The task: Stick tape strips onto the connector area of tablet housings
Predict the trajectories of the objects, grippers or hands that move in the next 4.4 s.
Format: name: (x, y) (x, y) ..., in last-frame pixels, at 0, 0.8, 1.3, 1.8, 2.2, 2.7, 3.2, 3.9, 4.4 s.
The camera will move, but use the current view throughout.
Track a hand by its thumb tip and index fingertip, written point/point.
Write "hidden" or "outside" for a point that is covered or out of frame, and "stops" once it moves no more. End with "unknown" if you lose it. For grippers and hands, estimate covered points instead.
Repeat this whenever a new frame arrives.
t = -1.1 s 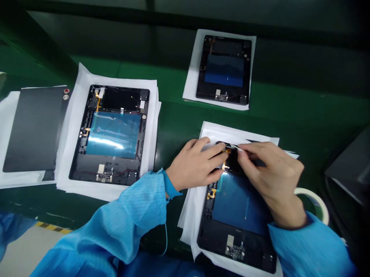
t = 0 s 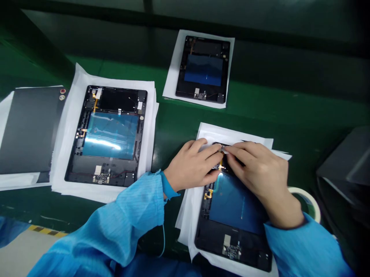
black tablet housing on white sheet: (204, 69) (186, 63) (203, 67) (247, 207) stops
small white tape strip: hidden hidden hidden outside outside outside (283, 182) (283, 183) (288, 182)
left hand: (218, 168)/(220, 156) (215, 170)/(215, 155) (217, 167)/(216, 158) (237, 158)/(216, 150) (232, 155)/(212, 138) (217, 144)/(210, 128) (271, 173)/(257, 170) (284, 171)/(269, 172) (284, 175)/(270, 176)
right hand: (230, 154)/(227, 150) (195, 102)/(199, 96) (233, 96)/(231, 96) outside outside outside (290, 186)/(286, 172) (284, 184)/(285, 169) (290, 183)/(285, 165)

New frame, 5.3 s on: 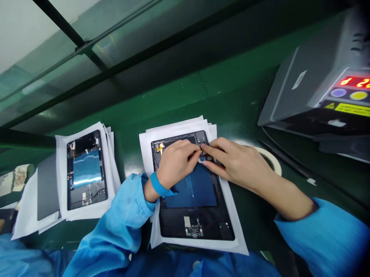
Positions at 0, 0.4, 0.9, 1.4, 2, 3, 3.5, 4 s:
small white tape strip: (201, 161) (199, 165) (202, 147) stops
right hand: (205, 160)/(204, 146) (204, 163)/(204, 150) (209, 150)/(206, 143) (209, 151)/(206, 144) (207, 150)/(206, 146) (208, 150)/(206, 146) (208, 150)/(206, 147) (207, 152)/(209, 153)

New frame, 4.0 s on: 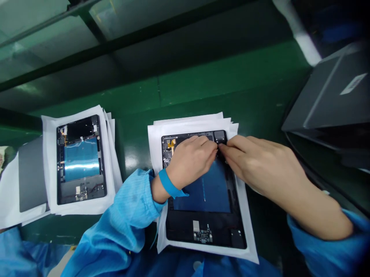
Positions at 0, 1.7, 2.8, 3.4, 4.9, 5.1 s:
black tablet housing on white sheet: (201, 189) (201, 189) (201, 189) (201, 189) (78, 175) (69, 180)
small white tape strip: (220, 146) (95, 135) stops
small white tape strip: hidden (299, 198) (184, 140) (183, 141) (65, 132) (65, 132)
left hand: (217, 150)/(211, 153) (177, 167)/(174, 152) (171, 165)/(175, 152) (169, 165)/(172, 154) (38, 183)/(51, 177) (35, 186)/(25, 178)
right hand: (226, 153)/(226, 154) (308, 211)/(308, 205) (177, 146)/(176, 142) (177, 151)/(177, 146) unknown

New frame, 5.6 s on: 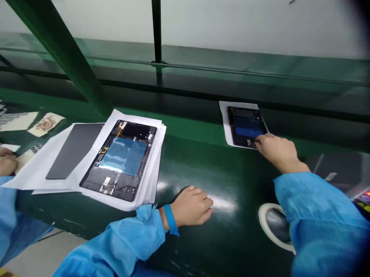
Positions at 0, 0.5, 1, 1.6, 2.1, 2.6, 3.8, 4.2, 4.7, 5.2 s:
black tablet housing on white sheet: (249, 127) (247, 124) (240, 123) (220, 198) (220, 198) (226, 202) (226, 209) stops
small white tape strip: hidden hidden hidden outside outside (320, 251) (261, 191) (260, 189) (255, 191) (253, 192)
left hand: (213, 211)/(206, 206) (213, 209)/(209, 205) (213, 208)/(208, 204) (221, 241)/(218, 239) (220, 243)/(220, 244) (227, 232)/(217, 222) (250, 186)/(245, 190) (252, 187)/(249, 190) (251, 187)/(246, 190) (249, 183)/(244, 187)
right hand: (253, 148)/(258, 142) (254, 146)/(254, 142) (246, 141)/(248, 144) (243, 251)/(234, 253) outside (309, 255)/(299, 247) (260, 197)/(257, 187) (258, 196)/(257, 185) (253, 195)/(251, 183) (252, 197)/(251, 186)

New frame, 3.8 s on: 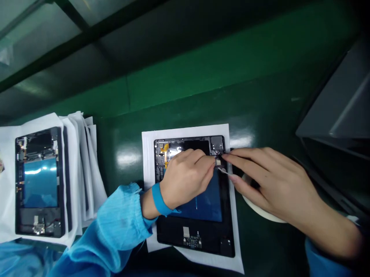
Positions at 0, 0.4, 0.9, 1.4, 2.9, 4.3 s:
small white tape strip: (224, 172) (223, 170) (219, 171) (215, 174) (215, 168) (164, 151)
left hand: (214, 163)/(211, 166) (216, 164)/(216, 166) (215, 164)/(214, 166) (212, 159)/(210, 162) (212, 160)/(209, 163) (172, 170)/(170, 155)
right hand: (230, 173)/(225, 159) (228, 172)/(224, 157) (221, 172)/(218, 154) (220, 175)/(218, 159) (223, 169)/(219, 158) (171, 151)/(173, 143)

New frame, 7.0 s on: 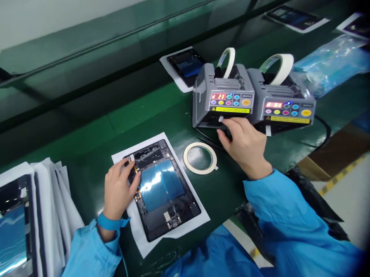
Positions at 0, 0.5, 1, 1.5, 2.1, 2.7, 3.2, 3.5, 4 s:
small white tape strip: (221, 119) (219, 122) (221, 122) (168, 162) (167, 168) (164, 154) (165, 156) (165, 156) (167, 159)
left hand: (137, 172)/(134, 163) (140, 175)/(139, 166) (142, 173)/(141, 167) (166, 165)/(162, 164) (165, 160)/(166, 164) (165, 160)/(165, 164) (166, 161)/(167, 165) stops
right hand: (222, 132)/(221, 123) (213, 140)/(214, 139) (222, 126)/(225, 126) (173, 162)/(171, 159) (173, 168)/(170, 160) (171, 157)/(169, 152) (172, 158)/(170, 154) (171, 158)/(169, 155) (172, 161)/(171, 158)

